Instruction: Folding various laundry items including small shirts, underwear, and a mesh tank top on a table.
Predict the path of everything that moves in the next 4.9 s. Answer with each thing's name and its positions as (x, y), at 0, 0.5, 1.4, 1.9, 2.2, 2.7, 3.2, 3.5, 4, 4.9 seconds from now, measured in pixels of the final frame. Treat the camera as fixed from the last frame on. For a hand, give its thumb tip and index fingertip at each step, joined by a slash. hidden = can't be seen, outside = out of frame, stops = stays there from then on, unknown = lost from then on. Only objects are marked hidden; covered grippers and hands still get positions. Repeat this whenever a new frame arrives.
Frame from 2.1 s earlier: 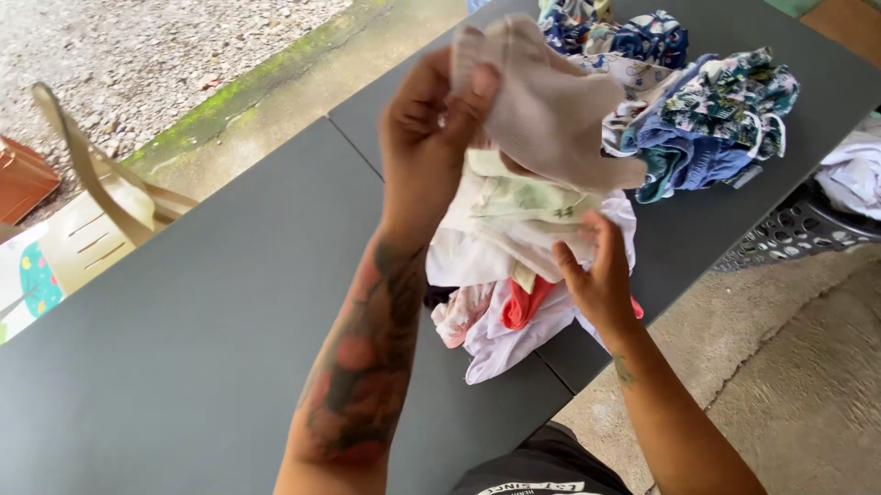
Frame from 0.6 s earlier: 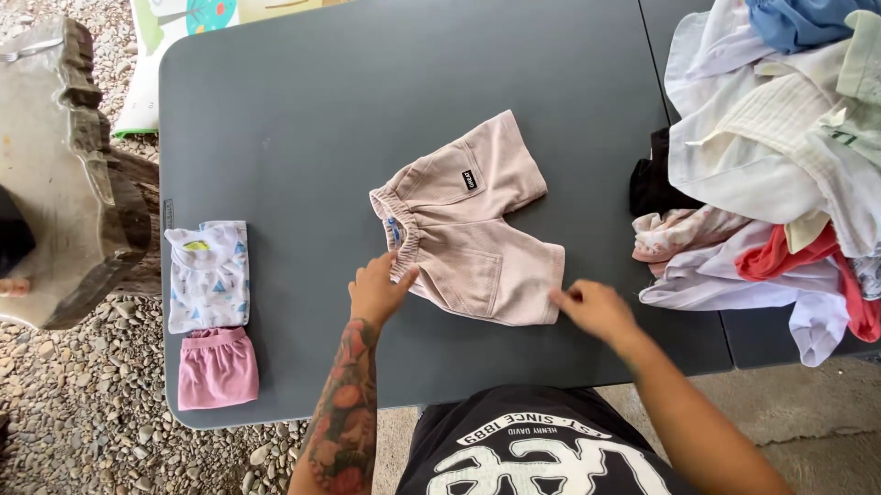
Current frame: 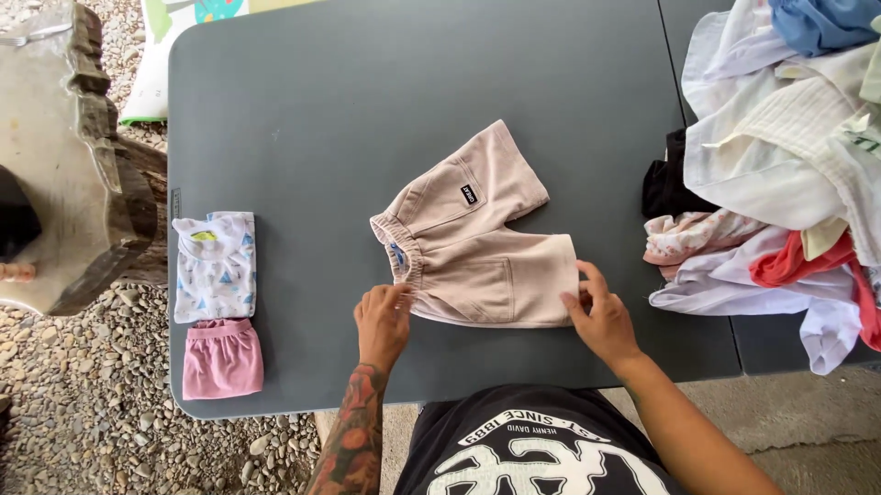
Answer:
beige-pink shorts: (475, 237) (470, 253) (447, 233) (448, 235) (452, 249) (467, 218) (473, 220) (478, 206) (471, 225) (176, 155)
left hand: (412, 306)/(406, 286) (407, 331)/(419, 314) (404, 291)/(376, 273) (405, 284)/(385, 276) (416, 311)/(409, 311) (420, 210)/(434, 230) (450, 228)/(435, 237) (463, 221)/(453, 219) (491, 228)/(482, 190) (206, 170)/(205, 172)
right hand: (558, 298)/(574, 269) (574, 331)/(573, 320) (492, 197)/(494, 162) (448, 256)/(437, 226) (443, 261)/(429, 232) (484, 217)/(467, 215) (489, 237)/(498, 218) (477, 237)/(478, 207) (470, 260)/(483, 209) (557, 290)/(564, 253)

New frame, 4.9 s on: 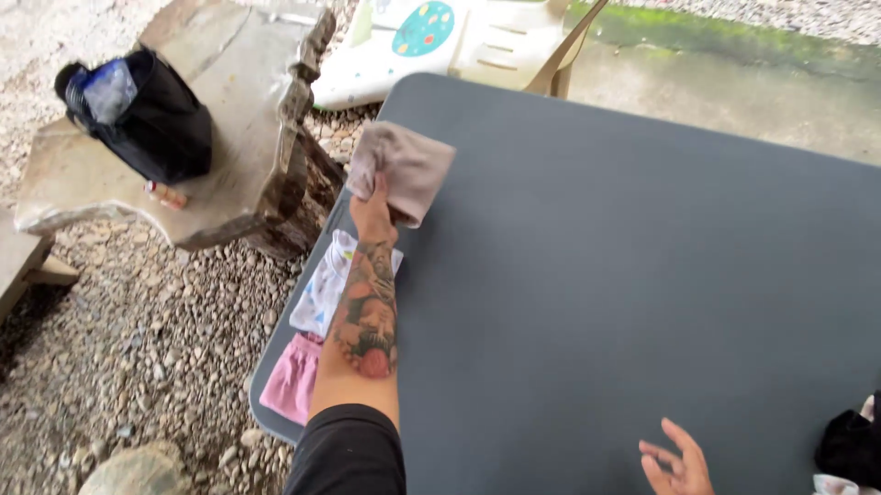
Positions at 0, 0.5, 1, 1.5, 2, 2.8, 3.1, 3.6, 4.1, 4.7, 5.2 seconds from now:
beige-pink shorts: (402, 170) (437, 182) stops
green floral towel: hidden hidden outside outside outside (785, 270) (638, 317) (586, 387) (640, 394) (639, 407) (653, 425)
left hand: (390, 180)/(383, 177) (379, 207)/(359, 193) (407, 266)/(380, 245) outside outside (597, 128)/(613, 113) (432, 308)/(457, 290) (441, 385)/(441, 372) outside/(741, 492) (563, 460)/(586, 456) (568, 452)/(578, 443)

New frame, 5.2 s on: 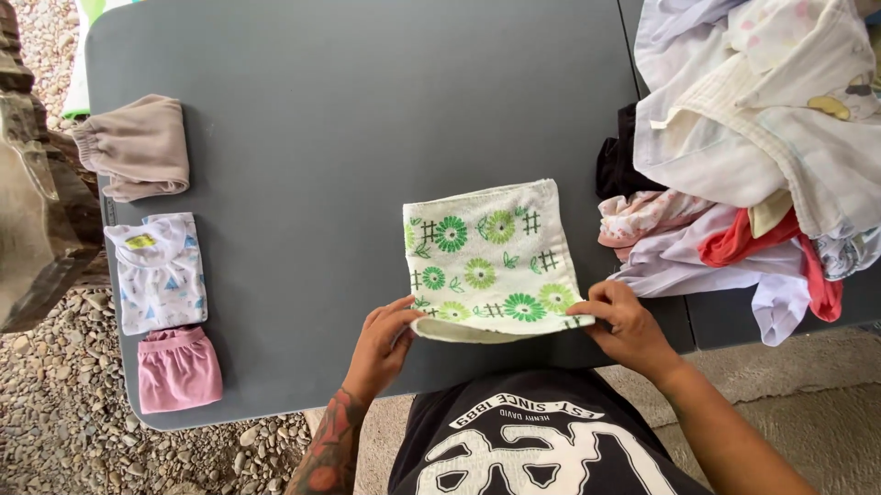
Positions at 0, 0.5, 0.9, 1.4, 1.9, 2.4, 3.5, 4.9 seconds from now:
green floral towel: (489, 261) (484, 247) (490, 243) (476, 253) (176, 61) (155, 84) stops
small white printed washcloth: (785, 103) (785, 103) (785, 103) (785, 103) (785, 103) (785, 103) (785, 103) (749, 15)
left hand: (416, 330)/(421, 317) (423, 245)/(412, 237) (427, 245)/(414, 252) (431, 251)/(420, 244) (211, 68)/(204, 47) (153, 66)/(123, 58) (492, 231)/(483, 190) outside
right hand: (586, 325)/(571, 304) (541, 219)/(555, 192) (554, 211)/(566, 191) (531, 213)/(545, 206) (425, 221)/(444, 180) (461, 236)/(479, 202) (455, 217)/(461, 180) (757, 150)/(759, 129)

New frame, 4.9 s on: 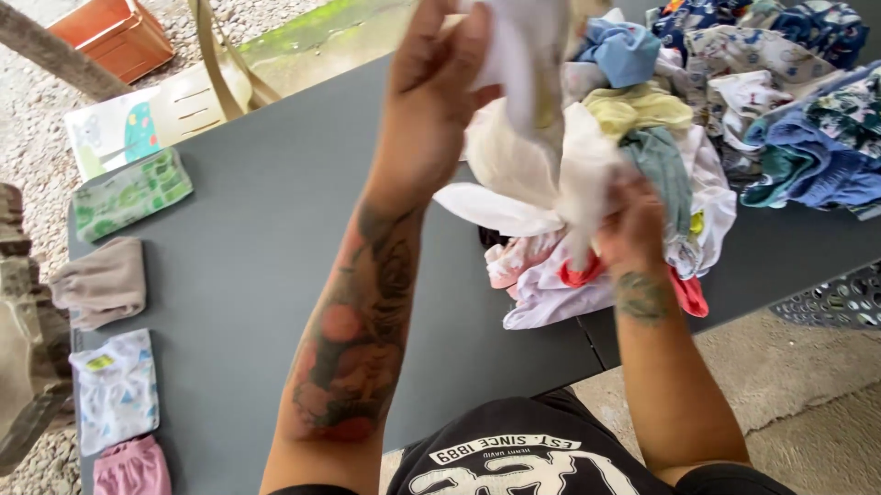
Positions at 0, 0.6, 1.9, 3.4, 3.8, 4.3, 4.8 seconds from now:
small white printed washcloth: (537, 89) (346, 294) (414, 369) (421, 364) (425, 364) (419, 366) (430, 369)
left hand: (491, 20)/(504, 10) (303, 261)/(309, 247) (380, 450)/(386, 434) (436, 325)/(430, 315) (357, 326)/(360, 321) (392, 380)/(381, 362) (386, 362)/(365, 359)
right hand: (622, 177)/(622, 161) (405, 266)/(396, 232) (469, 378)/(468, 371) (441, 339)/(434, 304) (435, 350)/(435, 304) (435, 325)/(436, 323) (452, 306)/(463, 286)

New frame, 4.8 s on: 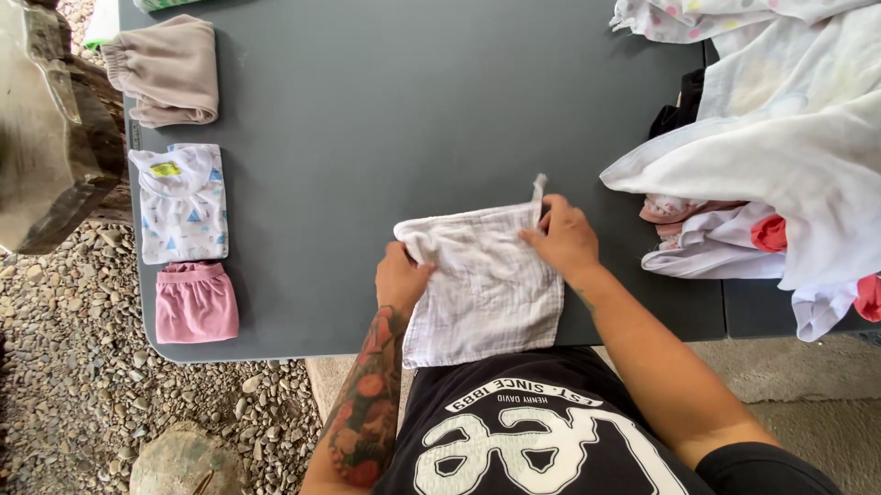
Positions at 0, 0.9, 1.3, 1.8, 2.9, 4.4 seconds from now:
small white printed washcloth: (479, 282) (480, 265) (474, 263) (472, 259) (469, 237) outside
left hand: (432, 261)/(408, 250) (419, 269)/(406, 235) (413, 270)/(402, 234) (421, 286)/(414, 255) (413, 296)/(415, 284) (182, 76)/(167, 55)
right hand: (527, 223)/(546, 203) (545, 231)/(561, 178) (548, 258)/(537, 229) (548, 274)/(535, 236) (559, 271)/(553, 261) (317, 27)/(308, 2)

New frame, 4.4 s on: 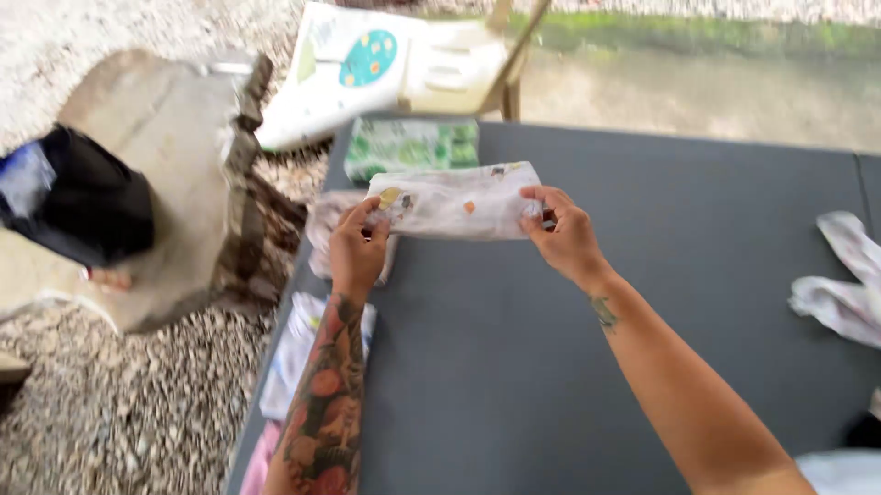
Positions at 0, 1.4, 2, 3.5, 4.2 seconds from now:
small white printed washcloth: (454, 201) (484, 170) stops
large white cloth: (840, 474) outside outside (800, 451) outside
left hand: (384, 222)/(380, 202) (762, 448)/(770, 434) outside outside/(635, 475) outside
right hand: (524, 221)/(521, 199) outside outside outside (880, 353)/(848, 317)

